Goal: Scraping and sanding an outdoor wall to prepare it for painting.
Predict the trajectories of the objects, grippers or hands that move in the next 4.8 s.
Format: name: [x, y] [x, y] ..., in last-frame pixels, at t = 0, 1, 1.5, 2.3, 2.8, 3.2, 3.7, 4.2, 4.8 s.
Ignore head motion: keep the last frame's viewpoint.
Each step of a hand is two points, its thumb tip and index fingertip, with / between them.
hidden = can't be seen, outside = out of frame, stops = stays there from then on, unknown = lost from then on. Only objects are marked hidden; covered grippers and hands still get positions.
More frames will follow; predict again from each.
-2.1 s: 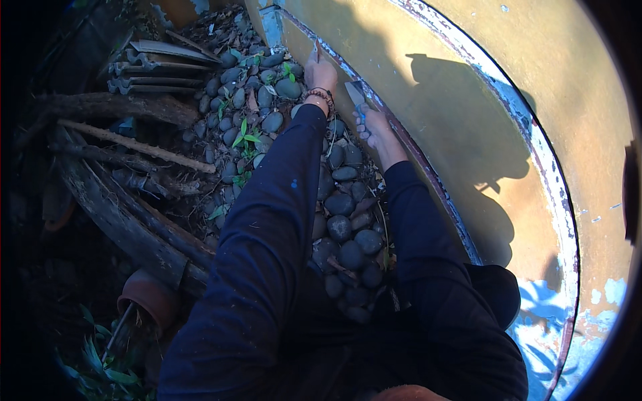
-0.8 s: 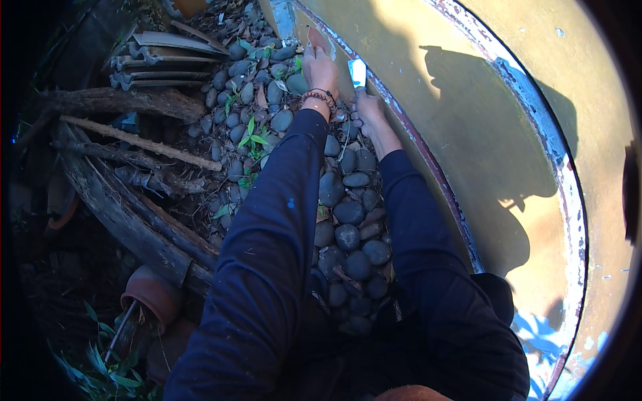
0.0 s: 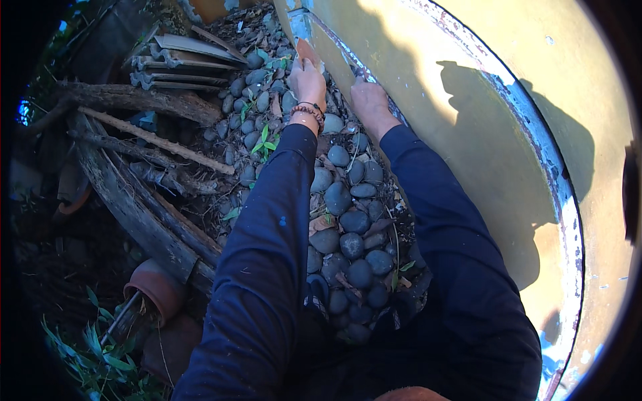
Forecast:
blue-handled paint scraper: [358, 75] [390, 115] [378, 99] [432, 186] [435, 186] [417, 152] [412, 163] [453, 256] [464, 258]
piece of sandpaper: [306, 53] [344, 43] [348, 50] [384, 58] [398, 79] [397, 79] [398, 79] [400, 84] [396, 86]
left hand: [306, 58]/[303, 57] [340, 46]/[342, 41] [343, 53]/[344, 51] [382, 60]/[381, 55] [406, 93]/[402, 84] [403, 93]/[400, 88] [403, 93]/[401, 87] [409, 100]/[405, 92] [404, 100]/[400, 92]
right hand: [360, 91]/[362, 88] [395, 129]/[397, 129] [384, 116]/[386, 117] [441, 213]/[437, 188] [435, 213]/[439, 189] [418, 174]/[420, 153] [410, 175]/[412, 166] [456, 259]/[445, 265] [462, 267]/[468, 263]

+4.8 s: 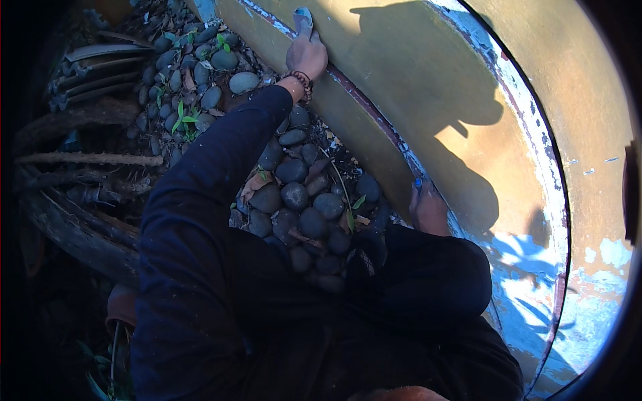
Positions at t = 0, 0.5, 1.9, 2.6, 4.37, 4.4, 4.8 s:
blue-handled paint scraper: [416, 179] [409, 173] [408, 173] [420, 181] [394, 162] [393, 161] [388, 157]
piece of sandpaper: [303, 22] [348, 78] [370, 105] [376, 111] [356, 90] [356, 90] [347, 78]
left hand: [313, 33]/[308, 28] [357, 92]/[357, 88] [376, 117]/[376, 126] [380, 121]/[380, 133] [362, 100]/[363, 107] [362, 100]/[363, 107] [357, 92]/[357, 84]
right hand: [417, 189]/[423, 184] [409, 182]/[415, 184] [406, 182]/[416, 183] [414, 190]/[422, 194] [392, 167]/[404, 168] [391, 167]/[403, 168] [385, 164]/[396, 162]

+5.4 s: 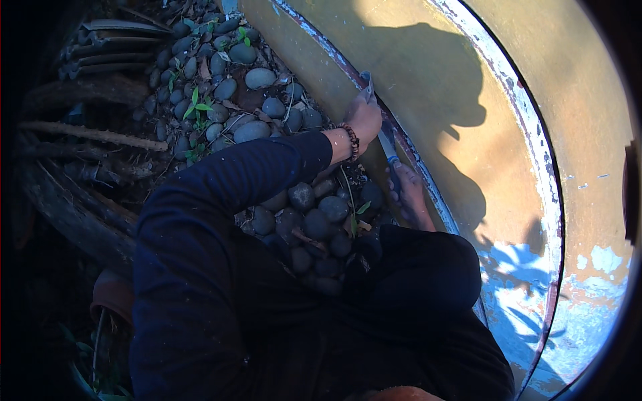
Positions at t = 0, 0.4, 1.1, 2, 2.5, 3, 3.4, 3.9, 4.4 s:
blue-handled paint scraper: [392, 158] [390, 157] [383, 131] [368, 107] [381, 213] [405, 211] [398, 170] [387, 149] [358, 61]
piece of sandpaper: [367, 86] [360, 85] [346, 65] [334, 59] [398, 143] [367, 100] [360, 99] [302, 22] [267, 25]
left hand: [373, 99]/[373, 94] [365, 99]/[364, 96] [352, 75]/[352, 73] [334, 64]/[337, 67] [387, 148]/[393, 132] [358, 102]/[363, 92] [347, 102]/[348, 92] [292, 23]/[290, 25] [276, 28]/[268, 22]
right hand: [399, 163]/[389, 172] [394, 162]/[385, 171] [385, 140]/[375, 152] [376, 116]/[364, 130] [388, 228]/[384, 234] [408, 225]/[405, 229] [409, 177]/[399, 193] [390, 142]/[379, 156] [366, 77]/[376, 77]

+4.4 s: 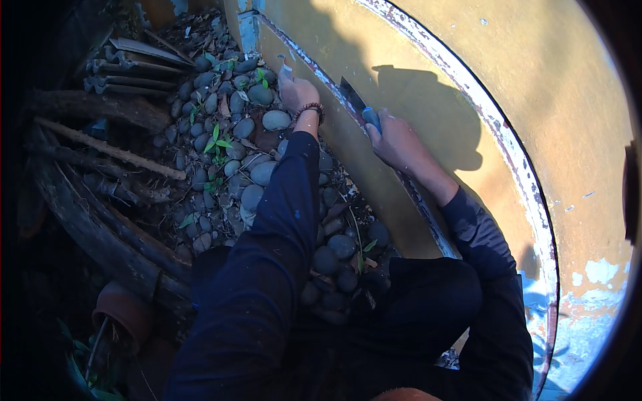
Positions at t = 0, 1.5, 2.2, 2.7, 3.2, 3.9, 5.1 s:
blue-handled paint scraper: [365, 110] [386, 137] [383, 130] [369, 128] [346, 125] [346, 117] [344, 110]
piece of sandpaper: [285, 71] [343, 121] [337, 143] [339, 133] hidden hidden [337, 145]
left hand: [293, 76]/[286, 68] [357, 129]/[345, 121] [347, 141]/[335, 135] [354, 133]/[341, 123] [360, 157]/[348, 148] unknown
right hand: [372, 126]/[381, 125] [401, 149]/[402, 135] [401, 144]/[394, 125] [385, 146]/[379, 124] [356, 138]/[346, 117] [362, 144]/[350, 117] [355, 131]/[352, 107]

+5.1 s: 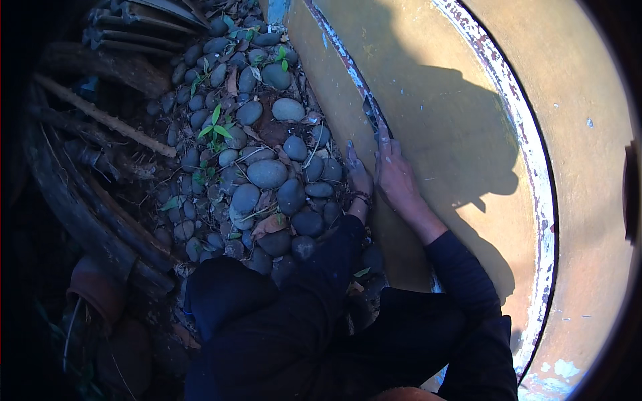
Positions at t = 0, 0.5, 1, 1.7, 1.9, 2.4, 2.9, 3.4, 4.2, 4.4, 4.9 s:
blue-handled paint scraper: [375, 127] [427, 125] [440, 148] [498, 108] [502, 108] [502, 109] [540, 112] [563, 126] [567, 125] [561, 120] [546, 101]
piece of sandpaper: [350, 152] [373, 152] [416, 48] [449, 146] [437, 58] [417, 66] [480, 70] [481, 59] [403, 14] [473, 50] outside
left hand: [359, 158]/[352, 147] [389, 153]/[374, 131] [445, 90]/[433, 54] [465, 177]/[458, 138] [455, 93]/[443, 59] [432, 94]/[417, 63] [495, 119]/[494, 82] [475, 80]/[479, 59] [438, 44]/[429, 37] [494, 86]/[478, 42] outside
right hand: [381, 155]/[385, 126] [430, 163]/[451, 121] [435, 202]/[464, 153] [496, 157]/[511, 115] [500, 154]/[516, 111] [504, 153]/[518, 108] [526, 155]/[556, 122] [541, 168]/[581, 142] [545, 166]/[589, 141] [544, 164]/[579, 133] [527, 145]/[561, 116]

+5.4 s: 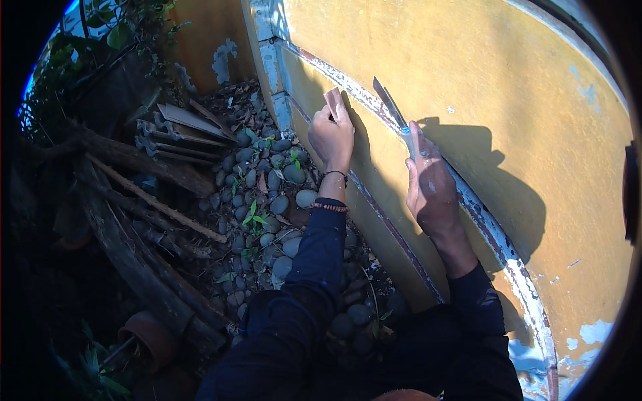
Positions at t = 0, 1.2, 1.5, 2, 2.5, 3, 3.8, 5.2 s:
blue-handled paint scraper: [403, 128] [402, 132] [401, 129] [406, 132] [405, 132] [403, 131] [400, 129] [387, 126]
piece of sandpaper: [334, 102] [353, 109] [371, 110] [364, 101] [369, 106] [371, 101] [365, 96] [325, 81]
left hand: [342, 102]/[342, 109] [356, 100]/[350, 97] [390, 123]/[366, 102] [375, 116]/[361, 101] [378, 135]/[361, 102] [376, 116]/[361, 86] [371, 110]/[357, 92] [333, 89]/[326, 84]

